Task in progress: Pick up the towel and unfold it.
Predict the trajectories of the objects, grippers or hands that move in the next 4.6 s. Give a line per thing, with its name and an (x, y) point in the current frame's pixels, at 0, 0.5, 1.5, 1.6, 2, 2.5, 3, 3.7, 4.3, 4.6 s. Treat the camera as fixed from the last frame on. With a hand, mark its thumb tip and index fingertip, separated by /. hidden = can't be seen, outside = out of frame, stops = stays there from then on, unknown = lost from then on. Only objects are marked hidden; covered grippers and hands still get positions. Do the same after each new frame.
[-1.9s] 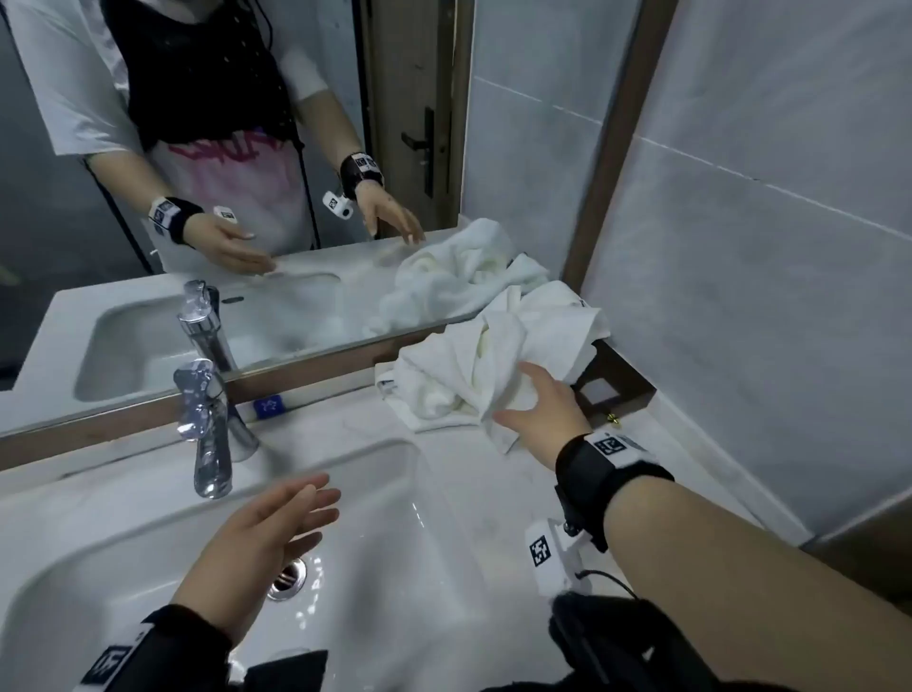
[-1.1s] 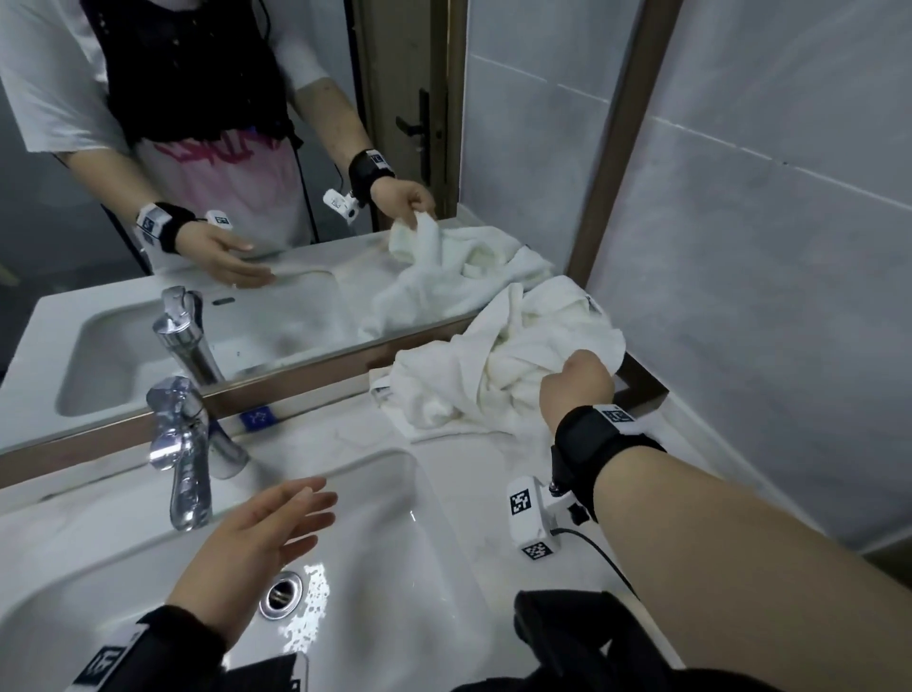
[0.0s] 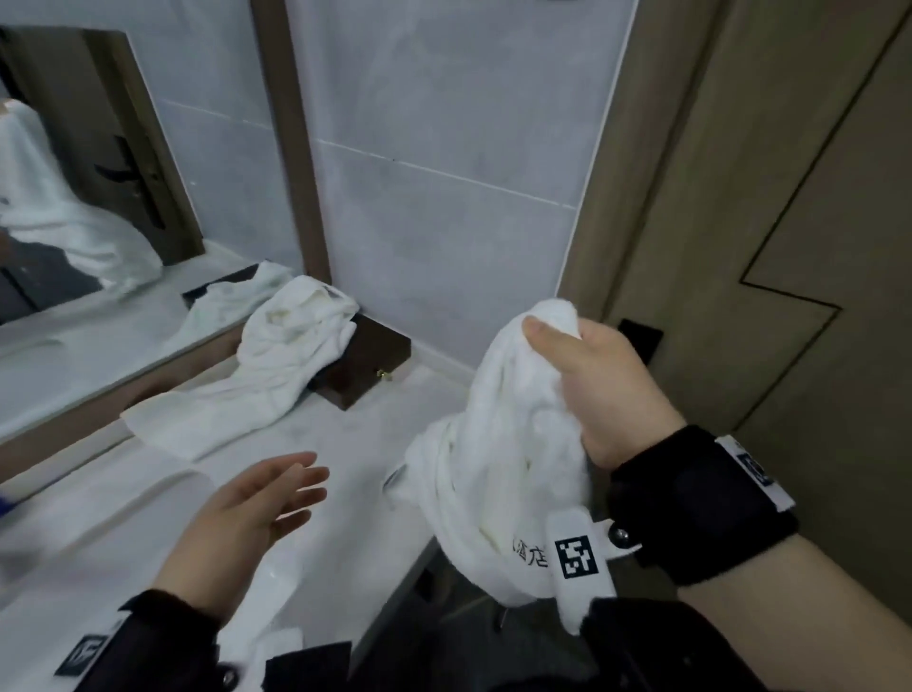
white towel with red logo: (502, 459) (796, 579) (810, 604) (782, 613) (769, 636) (751, 634) (758, 604) (713, 609) (738, 598) (722, 617)
left hand: (296, 471)/(312, 455) (535, 496)/(547, 490) (713, 541)/(721, 558) (716, 515)/(728, 527) (730, 503)/(747, 518) (659, 536)/(630, 543) (653, 497)/(665, 532) (651, 447)/(669, 482) (605, 484)/(592, 454) (575, 482)/(598, 482)
right hand: (525, 321)/(512, 340) (843, 426)/(794, 442) outside/(867, 493) (889, 532)/(845, 503) (791, 599)/(795, 521) (877, 516)/(869, 507) (881, 511)/(857, 527) (756, 530)/(725, 545) (781, 546)/(790, 566) (770, 546)/(777, 536)

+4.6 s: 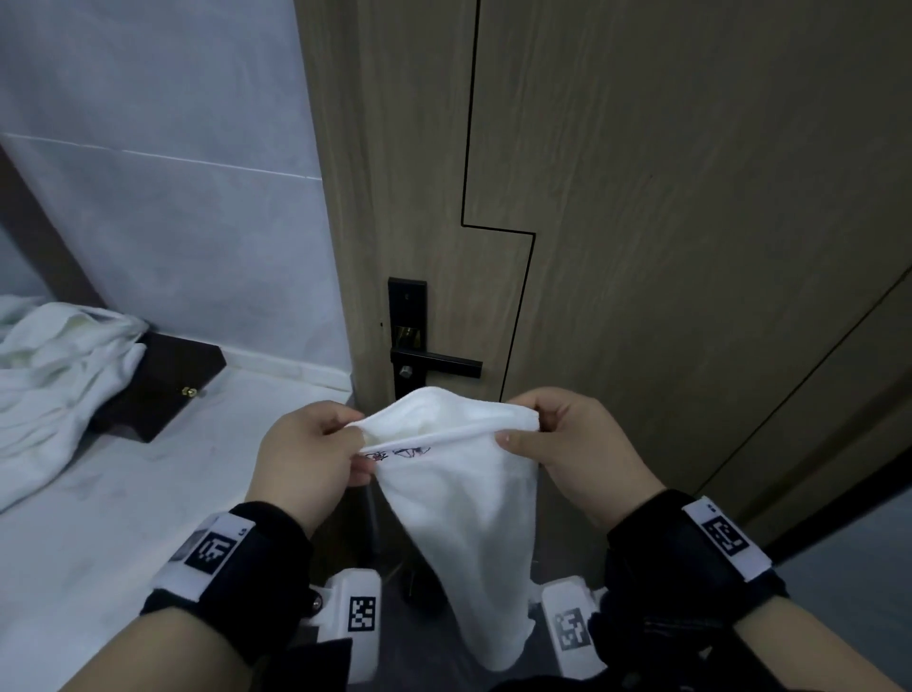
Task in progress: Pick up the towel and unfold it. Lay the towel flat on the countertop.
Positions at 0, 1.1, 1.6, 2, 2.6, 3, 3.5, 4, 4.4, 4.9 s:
white towel with red logo: (463, 507) (378, 515) (392, 511) (361, 526) (282, 590) (234, 636) (164, 642) (144, 607) (163, 603) (179, 576)
left hand: (352, 437)/(371, 431) (297, 436)/(287, 448) (298, 465)/(287, 458) (273, 488)/(259, 487) (137, 592)/(151, 574) (80, 661)/(91, 660) (43, 675)/(12, 627) (46, 661)/(19, 662) (58, 635)/(24, 645) (57, 604)/(35, 603)
right hand: (499, 437)/(500, 427) (438, 434)/(435, 415) (447, 402)/(451, 403) (420, 413)/(427, 407) (324, 463)/(318, 457) (268, 483)/(268, 487) (212, 491)/(221, 475) (178, 510)/(184, 496) (188, 507)/(190, 499) (172, 482)/(163, 476)

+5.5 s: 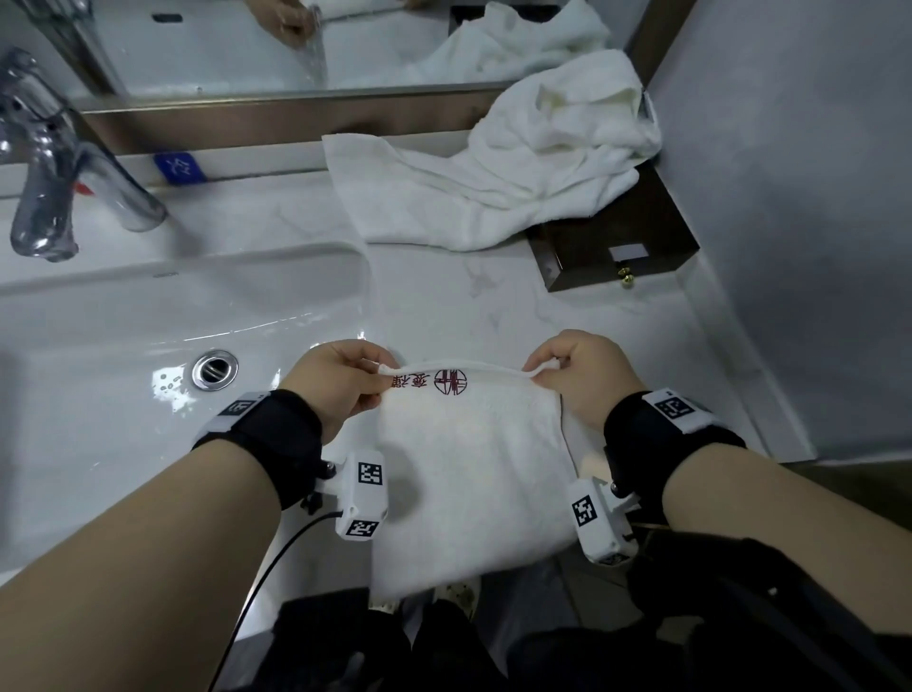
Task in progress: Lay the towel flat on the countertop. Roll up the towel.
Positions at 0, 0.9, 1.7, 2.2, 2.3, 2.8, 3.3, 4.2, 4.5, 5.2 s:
left hand: (385, 388)/(396, 373) (401, 384)/(379, 374) (396, 387)/(423, 378) (393, 387)/(428, 376) (391, 389)/(425, 379) (425, 389)/(410, 392) (400, 400)/(408, 394) (394, 373)/(423, 389) (402, 383)/(414, 399) (427, 386)/(435, 371)
right hand: (538, 372)/(526, 372) (532, 380)/(541, 383) (539, 387)/(549, 392) (536, 395)/(536, 382) (539, 397)/(542, 387) (548, 392)/(556, 389) (548, 409)/(538, 386) (567, 384)/(560, 386) (591, 424)/(576, 425) (560, 409)/(550, 407)

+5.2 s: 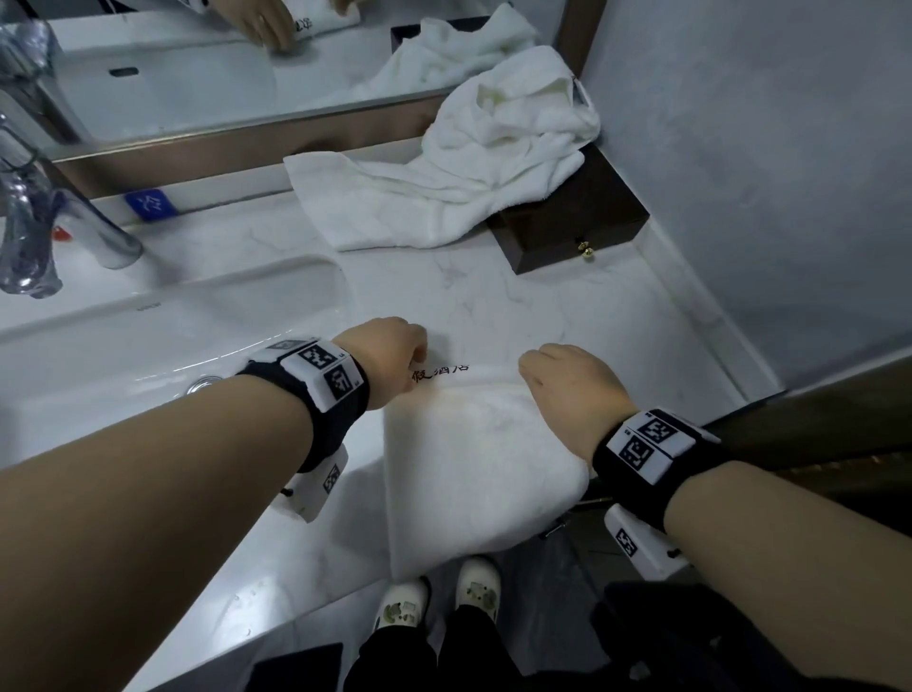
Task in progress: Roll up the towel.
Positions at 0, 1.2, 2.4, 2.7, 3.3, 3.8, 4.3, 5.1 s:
left hand: (412, 375)/(418, 361) (399, 364)/(419, 350) (431, 384)/(427, 376) (436, 397)/(430, 375) (424, 375)/(432, 371) (426, 384)/(430, 370) (433, 395)/(428, 379) (435, 389)/(429, 362)
right hand: (540, 379)/(530, 379) (537, 347)/(528, 348) (524, 363)/(513, 349) (530, 379)/(514, 354) (543, 356)/(530, 358) (539, 377)/(543, 385) (524, 379)/(522, 363) (525, 368)/(520, 355)

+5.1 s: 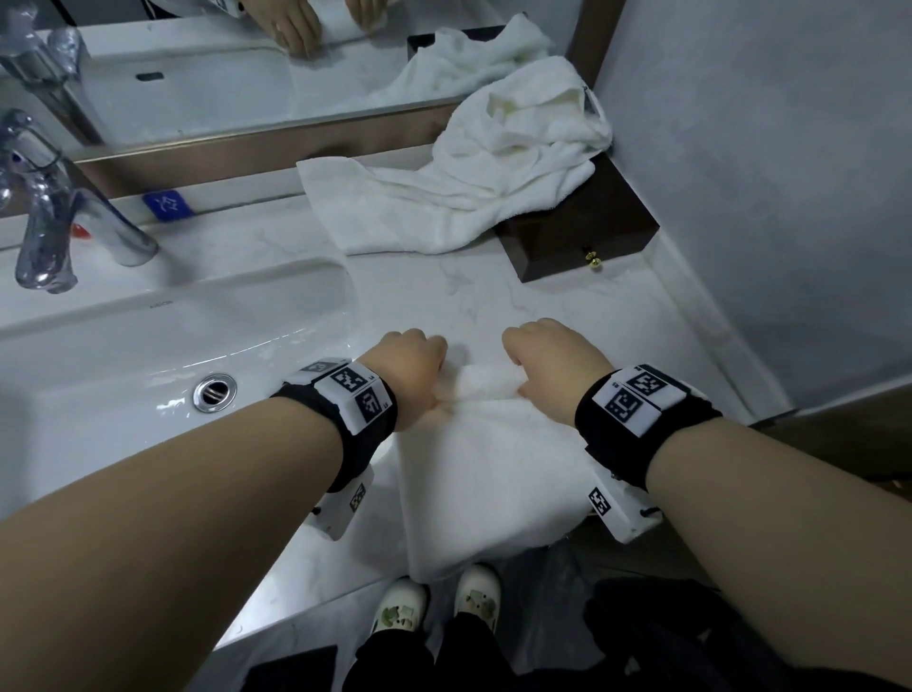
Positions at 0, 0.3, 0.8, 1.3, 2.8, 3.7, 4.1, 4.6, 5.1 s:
white towel with red logo: (487, 459) (488, 462) (490, 466) (498, 473) (499, 475) (492, 464) (508, 450) (509, 451) (512, 461)
left hand: (436, 394)/(431, 367) (430, 399)/(434, 371) (434, 379)/(413, 403) (438, 401)/(426, 404) (461, 425)/(448, 398) (445, 399)/(449, 376) (445, 396)/(474, 343) (475, 388)/(458, 370) (456, 402)/(471, 356)
right hand: (527, 377)/(522, 363) (534, 371)/(522, 363) (538, 386)/(526, 382) (527, 379)/(518, 368) (551, 410)/(537, 394) (540, 409)/(529, 380) (537, 380)/(532, 360) (540, 373)/(535, 357) (563, 386)/(545, 367)

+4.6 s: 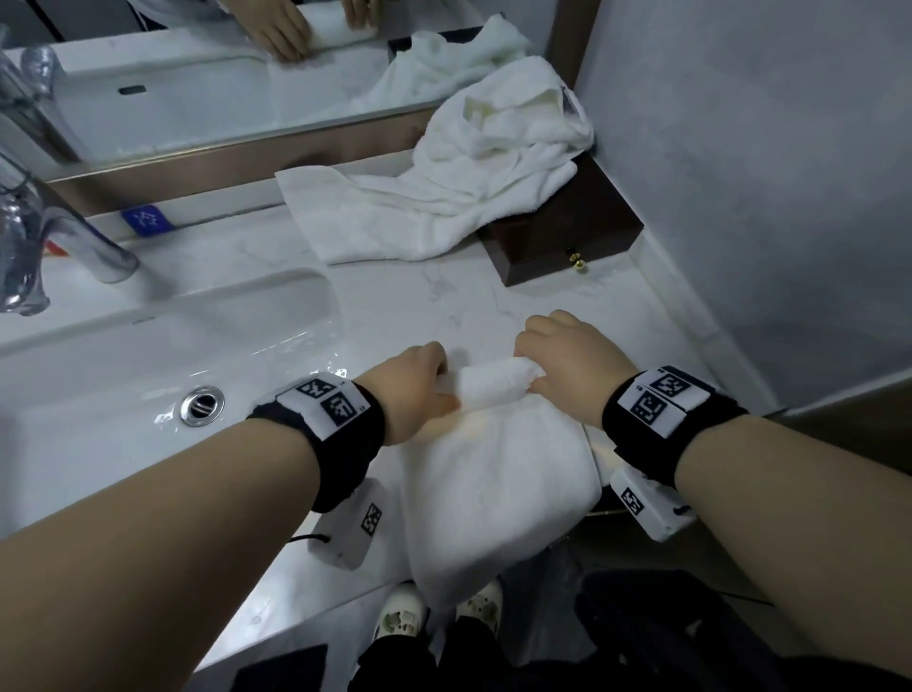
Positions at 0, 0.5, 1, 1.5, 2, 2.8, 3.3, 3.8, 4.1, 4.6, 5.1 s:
left hand: (456, 397)/(439, 379) (439, 410)/(454, 364) (425, 397)/(451, 364) (464, 389)/(450, 366) (466, 414)/(466, 371) (452, 404)/(448, 364) (440, 398)/(434, 376) (425, 388)/(436, 359) (413, 386)/(431, 353) (416, 397)/(437, 332) (428, 384)/(438, 355)
right hand: (524, 379)/(518, 363) (547, 392)/(527, 373) (533, 401)/(518, 373) (543, 379)/(521, 365) (534, 397)/(512, 365) (499, 397)/(493, 367) (504, 389)/(495, 365) (491, 395)/(486, 343) (497, 355)/(484, 340) (488, 373)/(494, 349) (488, 396)/(498, 361)

